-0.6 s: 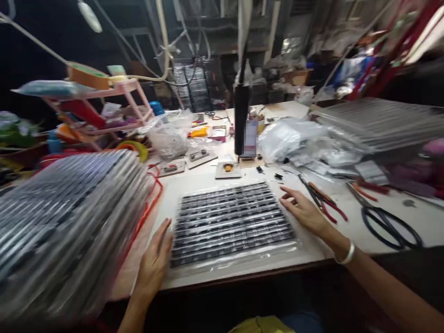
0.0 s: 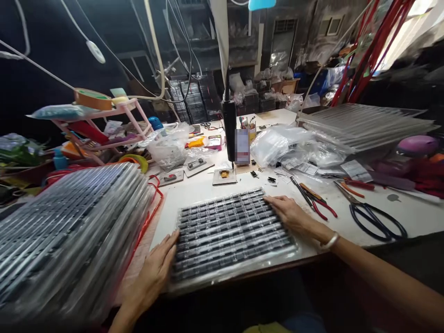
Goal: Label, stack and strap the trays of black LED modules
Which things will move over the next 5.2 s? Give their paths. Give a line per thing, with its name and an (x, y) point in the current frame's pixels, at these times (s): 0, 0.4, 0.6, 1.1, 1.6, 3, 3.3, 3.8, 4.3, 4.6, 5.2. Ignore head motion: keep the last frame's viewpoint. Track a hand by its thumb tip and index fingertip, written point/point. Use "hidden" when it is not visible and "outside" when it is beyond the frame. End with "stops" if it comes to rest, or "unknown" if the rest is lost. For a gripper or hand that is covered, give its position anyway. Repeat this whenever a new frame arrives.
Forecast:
clear ribbed plastic tray cover: hidden hidden hidden (227, 243) (227, 229) (226, 231) (225, 230) (234, 225) (237, 228) (231, 231) (229, 231)

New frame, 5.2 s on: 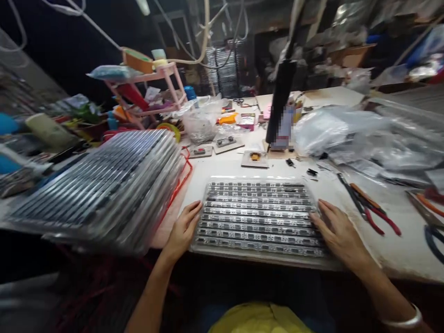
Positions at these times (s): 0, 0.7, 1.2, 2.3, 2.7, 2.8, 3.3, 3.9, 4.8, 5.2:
clear ribbed plastic tray cover: (259, 216) (209, 176) (124, 172) (154, 162) stops
left hand: (200, 215)/(204, 204) (138, 226)/(156, 226) (149, 201)/(163, 190) (213, 197)/(213, 198) (212, 190)/(213, 193) (211, 191)/(213, 192) (212, 192)/(211, 193) (206, 200)/(205, 196) (197, 228)/(194, 217) (202, 220)/(199, 208)
right hand: (313, 213)/(312, 202) (346, 184)/(331, 171) (305, 192)/(291, 192) (293, 187)/(292, 188) (290, 181)/(288, 183) (289, 182)/(288, 183) (300, 176)/(296, 179) (301, 182)/(300, 182) (325, 199)/(318, 193) (324, 214)/(316, 205)

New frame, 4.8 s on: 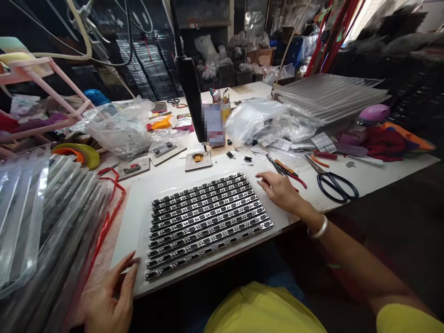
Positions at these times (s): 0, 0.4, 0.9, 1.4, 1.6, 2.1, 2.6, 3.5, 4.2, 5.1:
tray of black LED modules: (205, 221) (205, 215) (204, 213) (205, 214) (206, 213) (206, 211) (204, 217) stops
clear ribbed plastic tray cover: (19, 217) (19, 217) (19, 217) (19, 217) (19, 217) (19, 217) (19, 217) (192, 210) (209, 211) (204, 215)
left hand: (137, 268)/(134, 254) (142, 255)/(139, 241) (136, 265)/(137, 250) (157, 273)/(144, 248) (163, 271)/(150, 247) (162, 272)/(150, 247) (159, 269)/(137, 247) (66, 283)/(81, 263) (134, 236)/(137, 222) (143, 230)/(141, 216)
right hand: (257, 182)/(253, 179) (259, 195)/(253, 189) (256, 199)/(256, 191) (260, 202)/(257, 192) (261, 202)/(257, 193) (262, 200)/(256, 192) (262, 199)/(258, 190) (259, 178)/(246, 165) (254, 188)/(251, 178) (248, 176)/(241, 171)

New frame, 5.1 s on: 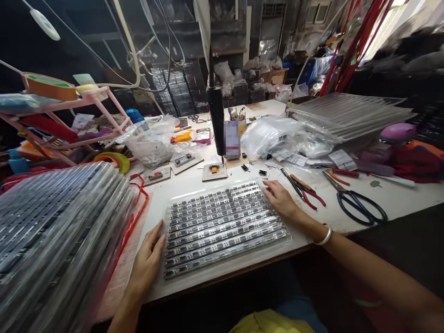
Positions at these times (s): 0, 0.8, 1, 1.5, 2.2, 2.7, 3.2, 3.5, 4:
tray of black LED modules: (221, 227) (221, 227) (221, 227) (221, 227) (221, 227) (220, 233) (244, 272) (237, 238) (228, 236)
clear ribbed plastic tray cover: (221, 225) (219, 228) (221, 226) (225, 224) (225, 224) (221, 230) (244, 267) (236, 231) hidden
left hand: (166, 234)/(163, 221) (166, 236)/(165, 222) (167, 236)/(166, 223) (165, 237)/(167, 224) (195, 233)/(190, 213) (167, 251)/(169, 231) (166, 311)/(172, 288) (149, 258)/(153, 247) (167, 231)/(165, 244)
right hand: (264, 190)/(258, 184) (266, 190)/(260, 189) (260, 182)/(254, 185) (252, 183)/(252, 189) (251, 193)/(246, 183) (269, 216)/(258, 204) (309, 250)/(294, 234) (298, 209)/(290, 203) (262, 201)/(274, 211)

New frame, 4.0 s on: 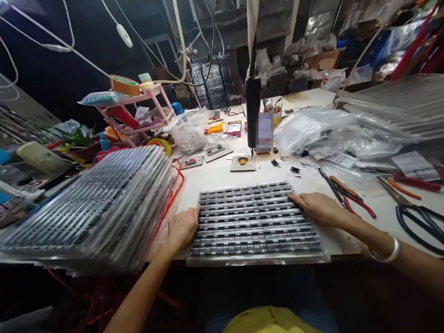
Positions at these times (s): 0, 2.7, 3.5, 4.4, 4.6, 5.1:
tray of black LED modules: (251, 223) (248, 220) (248, 220) (244, 223) (244, 218) (242, 218)
clear ribbed plastic tray cover: (251, 221) hidden (132, 178) stops
right hand: (291, 198)/(303, 210) (257, 263)/(258, 221) (218, 272)/(219, 227) (297, 223)/(299, 204) (298, 217)/(299, 203) (300, 212)/(295, 201)

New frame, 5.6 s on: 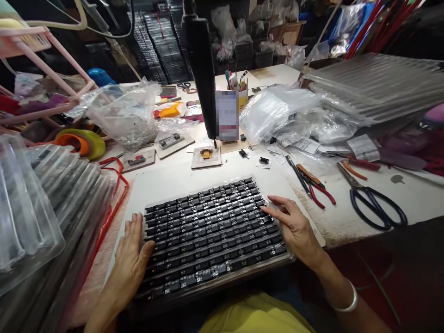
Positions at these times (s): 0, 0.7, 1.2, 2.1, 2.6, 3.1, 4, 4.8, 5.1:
tray of black LED modules: (210, 235) (211, 234) (210, 235) (208, 223) (207, 224) (207, 223) (205, 229) stops
left hand: (150, 238)/(138, 215) (159, 226)/(151, 206) (158, 225)/(149, 206) (142, 265)/(125, 239) (169, 281)/(143, 252) (169, 277)/(145, 250) (164, 293)/(141, 270) (208, 294)/(202, 272) (235, 293)/(228, 268)
right hand: (279, 215)/(261, 208) (280, 212)/(265, 198) (279, 213)/(261, 202) (275, 221)/(267, 206) (276, 221)/(266, 209) (270, 225)/(261, 214) (271, 227)/(266, 210) stops

